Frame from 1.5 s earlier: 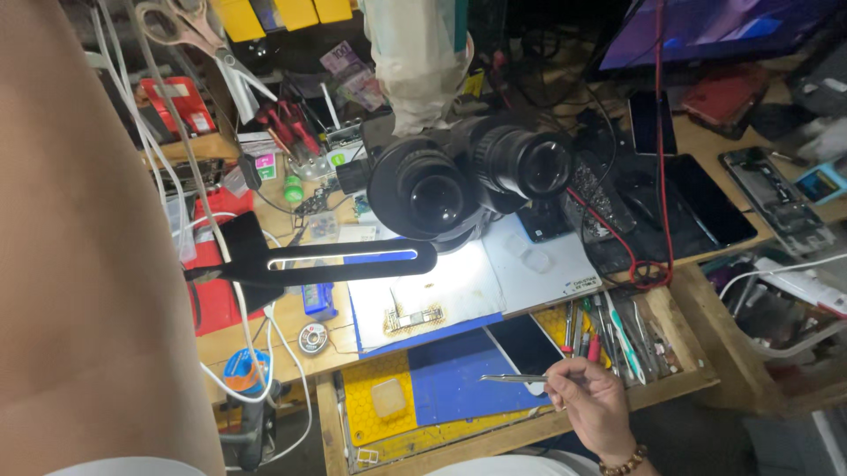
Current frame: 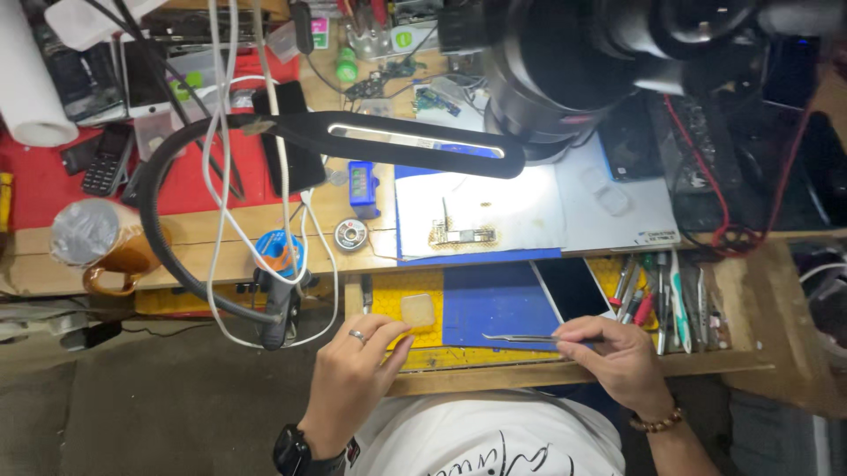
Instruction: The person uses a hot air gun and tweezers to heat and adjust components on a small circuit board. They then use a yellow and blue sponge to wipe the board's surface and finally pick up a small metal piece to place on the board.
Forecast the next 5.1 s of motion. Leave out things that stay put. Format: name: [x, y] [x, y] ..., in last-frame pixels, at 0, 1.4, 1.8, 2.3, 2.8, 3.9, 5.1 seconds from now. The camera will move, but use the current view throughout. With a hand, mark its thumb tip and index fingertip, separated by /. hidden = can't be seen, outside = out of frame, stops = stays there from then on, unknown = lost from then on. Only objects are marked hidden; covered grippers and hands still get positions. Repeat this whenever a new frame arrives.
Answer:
curved metal tweezers: [532, 338] [515, 346] stops
yellow and blue mini fan: [363, 188] [363, 188] [363, 188] [363, 188] [379, 196] [402, 261] [408, 275]
left hand: [406, 340]/[403, 327] [390, 248]/[360, 230] [377, 222]/[323, 163] [375, 219]/[350, 171] [400, 218]/[361, 171] [429, 295]/[389, 240] [433, 314]/[397, 261]
right hand: [566, 345]/[565, 338] [633, 421]/[650, 403] [645, 411]/[662, 390] [708, 443]/[736, 421] [707, 454]/[739, 428] [599, 353]/[619, 328] [596, 351]/[617, 326]

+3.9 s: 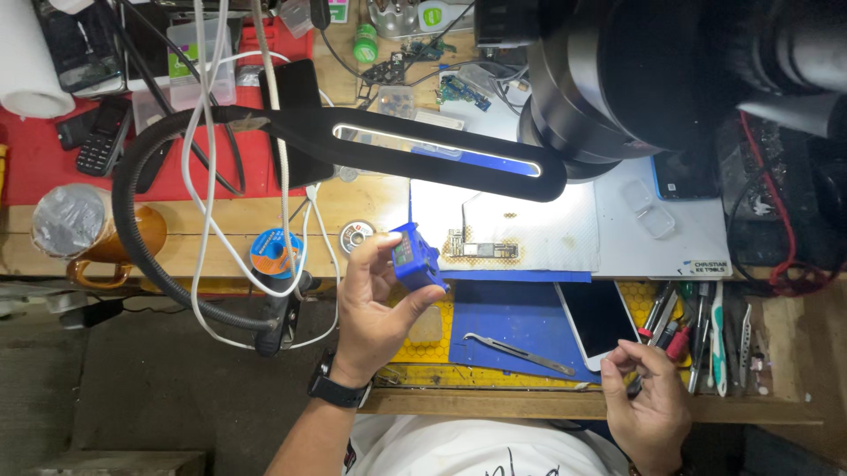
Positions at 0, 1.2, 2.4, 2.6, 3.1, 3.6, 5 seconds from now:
yellow and blue mini fan: [416, 259] [421, 273] [449, 235] [448, 234] [445, 235] [454, 236] [527, 249]
left hand: [440, 294]/[404, 239] [443, 313]/[410, 260] [469, 259]/[443, 206] [465, 254]/[444, 204] [459, 246]/[440, 198] [468, 254]/[442, 207] [486, 292]/[443, 219]
right hand: [606, 363]/[626, 339] [603, 361]/[624, 338] [600, 362]/[620, 338] [600, 361]/[619, 339] [598, 358]/[616, 339] [512, 277]/[523, 244] [529, 282]/[527, 221]

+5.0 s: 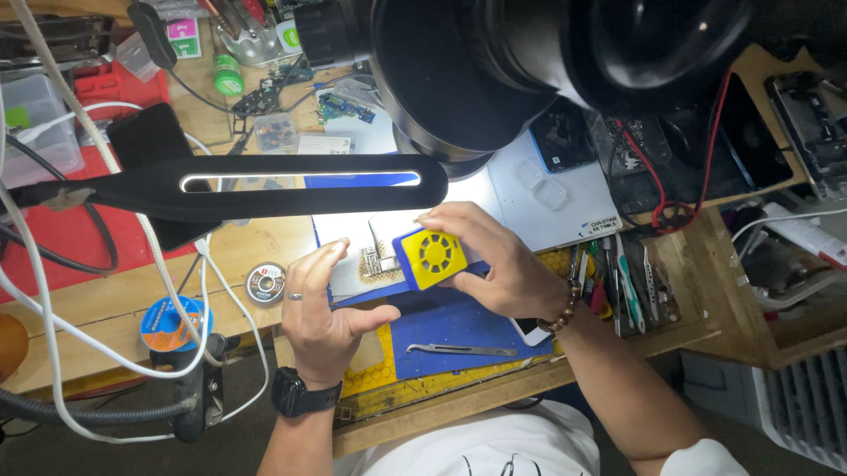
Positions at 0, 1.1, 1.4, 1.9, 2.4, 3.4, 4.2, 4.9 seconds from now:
yellow and blue mini fan: [430, 257] [468, 235] [458, 233] [446, 236] [411, 243] [404, 246] [419, 240] [394, 266]
left hand: [403, 310]/[337, 247] [405, 290]/[346, 245] [382, 273]/[350, 247] [341, 267]/[342, 244] stops
right hand: [445, 283]/[424, 226] [470, 271]/[466, 208] [464, 269]/[461, 204] [453, 273]/[446, 206] [424, 277]/[416, 211] [408, 276]/[403, 215] [414, 271]/[413, 212] [405, 292]/[399, 234]

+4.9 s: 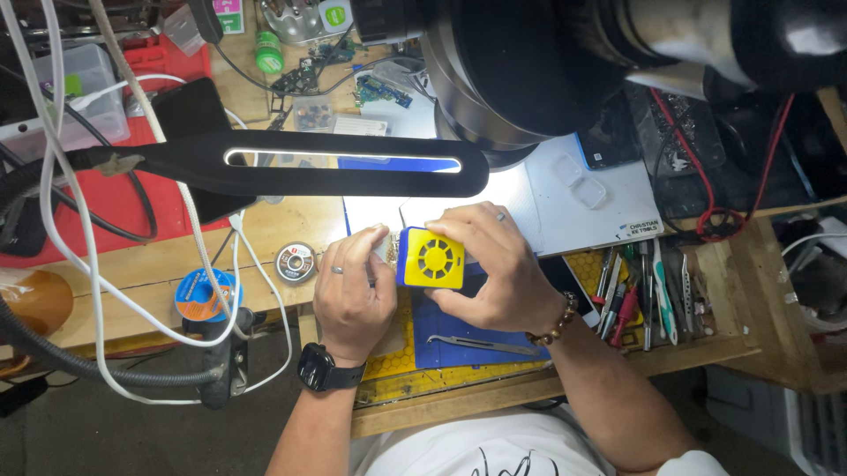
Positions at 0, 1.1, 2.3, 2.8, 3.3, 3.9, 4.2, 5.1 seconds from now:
yellow and blue mini fan: [431, 258] [480, 227] [454, 229] [425, 239] [422, 254] [433, 246] [434, 250] [449, 247]
right hand: [440, 285]/[440, 226] [478, 260]/[484, 200] [448, 264]/[456, 204] [430, 271]/[435, 207] [430, 287]/[431, 222] [436, 283]/[441, 218] [438, 285]/[440, 220] [451, 281]/[453, 217]

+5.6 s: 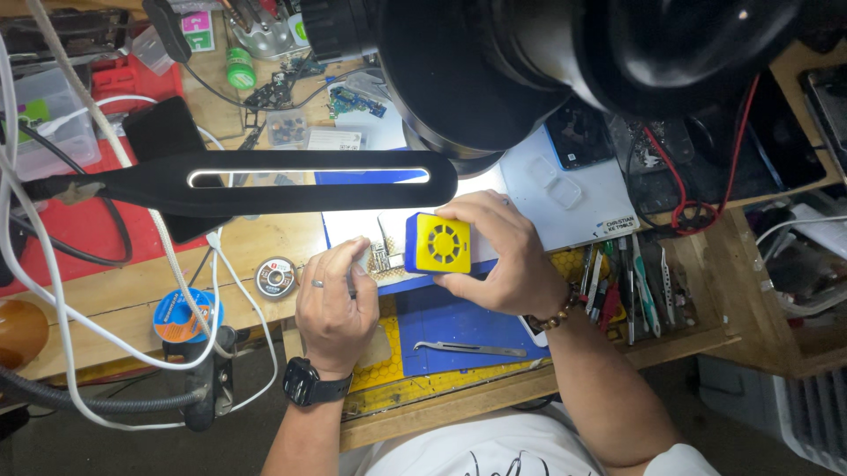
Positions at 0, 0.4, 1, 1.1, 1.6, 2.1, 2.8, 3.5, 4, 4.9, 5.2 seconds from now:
yellow and blue mini fan: [438, 243] [431, 255] [439, 244] [433, 248] [439, 242] [440, 242] [416, 266] [431, 252] [430, 249] [430, 251] [423, 256]
right hand: [437, 278]/[439, 216] [434, 286]/[432, 225] [437, 276]/[441, 213] [432, 282]/[434, 219] [436, 276]/[440, 215] [438, 275]/[440, 214] [427, 292]/[422, 232] [436, 280]/[434, 220] [433, 279]/[434, 219] [436, 279]/[435, 219] [430, 285]/[429, 225]

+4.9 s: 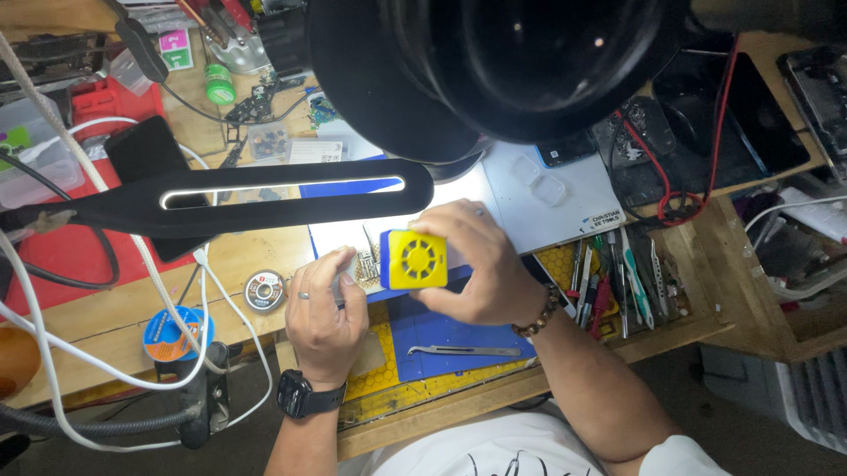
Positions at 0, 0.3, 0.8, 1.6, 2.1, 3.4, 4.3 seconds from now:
yellow and blue mini fan: [414, 259] [407, 265] [401, 270] [407, 264] [414, 262] stops
right hand: [422, 287]/[417, 227] [417, 294]/[411, 234] [410, 300]/[403, 241] [414, 297]/[410, 234] stops

